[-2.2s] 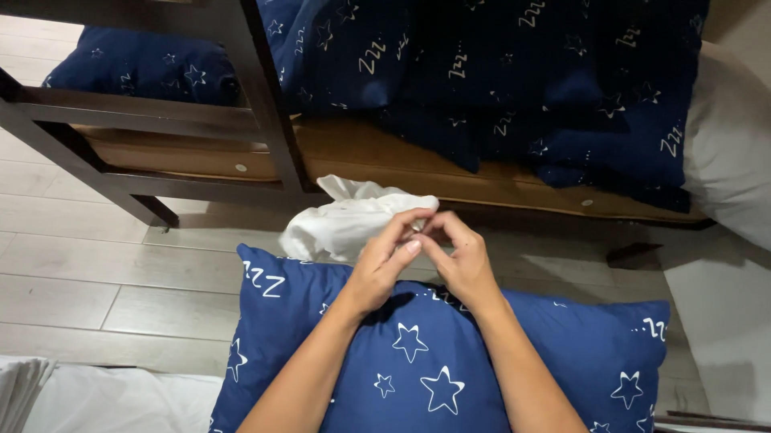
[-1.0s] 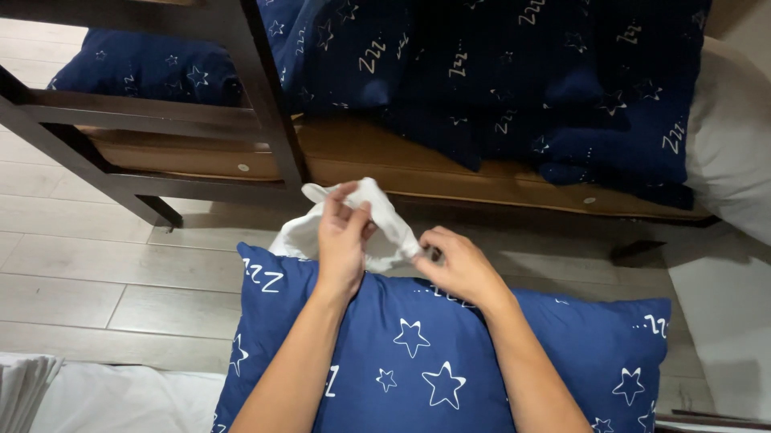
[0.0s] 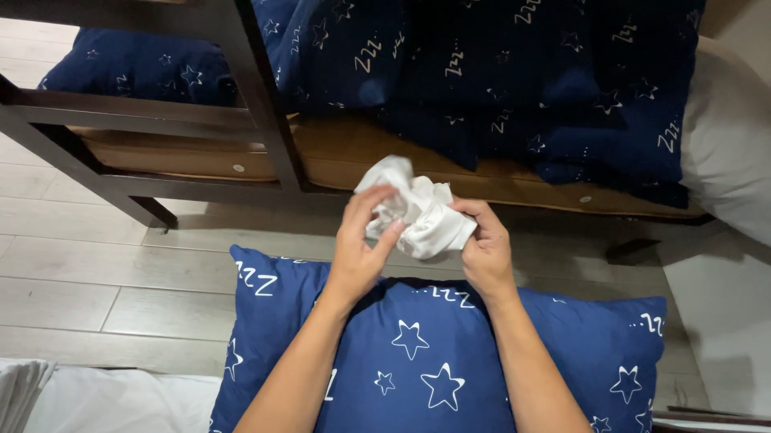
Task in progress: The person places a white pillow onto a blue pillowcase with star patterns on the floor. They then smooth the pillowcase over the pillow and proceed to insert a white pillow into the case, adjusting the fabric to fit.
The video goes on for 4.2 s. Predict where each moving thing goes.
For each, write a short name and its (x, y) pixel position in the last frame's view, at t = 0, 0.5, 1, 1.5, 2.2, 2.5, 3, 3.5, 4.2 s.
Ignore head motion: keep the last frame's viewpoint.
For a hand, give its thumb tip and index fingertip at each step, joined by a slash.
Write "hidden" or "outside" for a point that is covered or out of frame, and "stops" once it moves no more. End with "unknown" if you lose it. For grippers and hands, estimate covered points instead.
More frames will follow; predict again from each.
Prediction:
white pillowcase: (417, 213) (405, 240) (413, 235) (387, 244) (387, 224) (361, 223) (384, 230) (420, 230) (357, 228)
left hand: (405, 223)/(397, 189) (407, 228)/(410, 227) (410, 235)/(412, 225) (346, 199)/(367, 191) (361, 219)/(354, 192) (336, 218)/(332, 190) (378, 230)/(362, 191) (391, 250)/(396, 220) (303, 195)/(340, 187)
right hand: (451, 217)/(448, 209) (430, 247)/(407, 221) (437, 216)/(433, 217) (410, 241)/(409, 229) (416, 234)/(406, 226) (397, 262)/(387, 257) (420, 244)/(413, 223) (459, 213)/(456, 195) (388, 258)/(388, 256)

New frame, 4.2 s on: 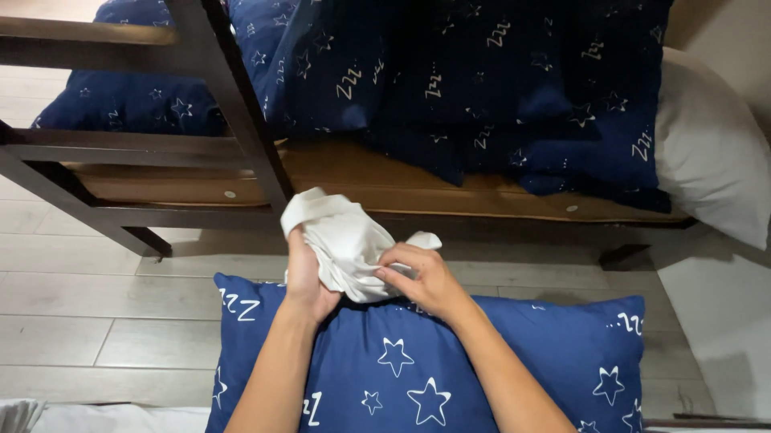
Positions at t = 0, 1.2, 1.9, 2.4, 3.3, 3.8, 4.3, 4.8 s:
white pillowcase: (347, 247) (346, 248) (382, 242) (369, 242) (375, 242) (397, 244) (392, 249) (360, 238)
left hand: (293, 217)/(330, 207) (290, 234)/(325, 214) (373, 241)/(350, 221) (358, 241)/(337, 210) (350, 243)/(340, 213) (380, 250)/(365, 223) (364, 245)/(369, 232) (355, 242)/(346, 213)
right hand: (377, 274)/(377, 273) (388, 255)/(385, 245) (439, 217)/(440, 217) (411, 239)/(422, 228) (410, 244)/(416, 222) (446, 226)/(443, 212) (445, 227)/(451, 198) (392, 254)/(403, 241)

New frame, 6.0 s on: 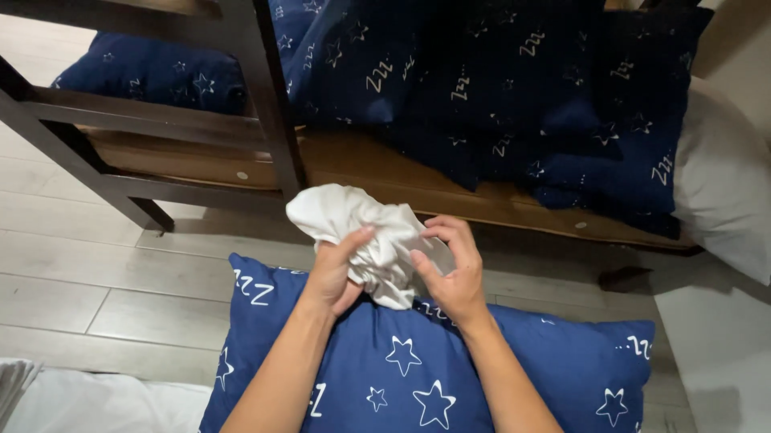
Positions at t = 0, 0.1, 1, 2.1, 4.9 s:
white pillowcase: (367, 241) (372, 243) (372, 238) (361, 241) outside
left hand: (367, 236)/(360, 211) (376, 242)/(366, 215) (383, 251)/(370, 224) (387, 240)/(367, 216) outside
right hand: (413, 248)/(425, 233) (406, 249)/(420, 231) (433, 241)/(434, 224) (417, 239)/(418, 243) unknown

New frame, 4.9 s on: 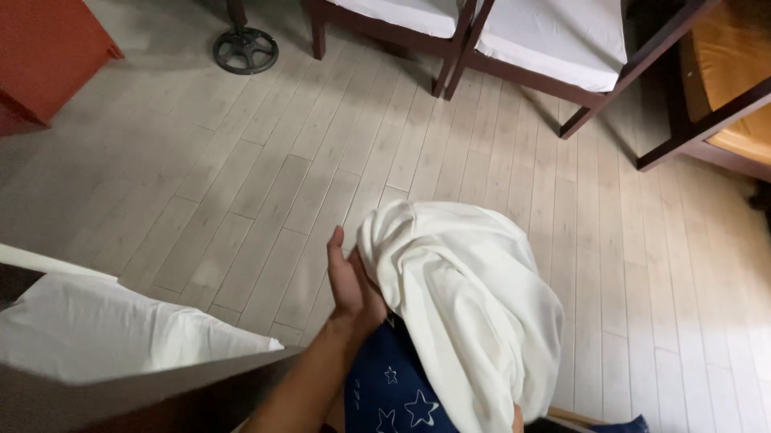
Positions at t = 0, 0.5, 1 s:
white pillowcase: (464, 313) (465, 240) (332, 213)
left hand: (349, 228)/(382, 219) (339, 187)/(340, 188) (156, 293)/(145, 283)

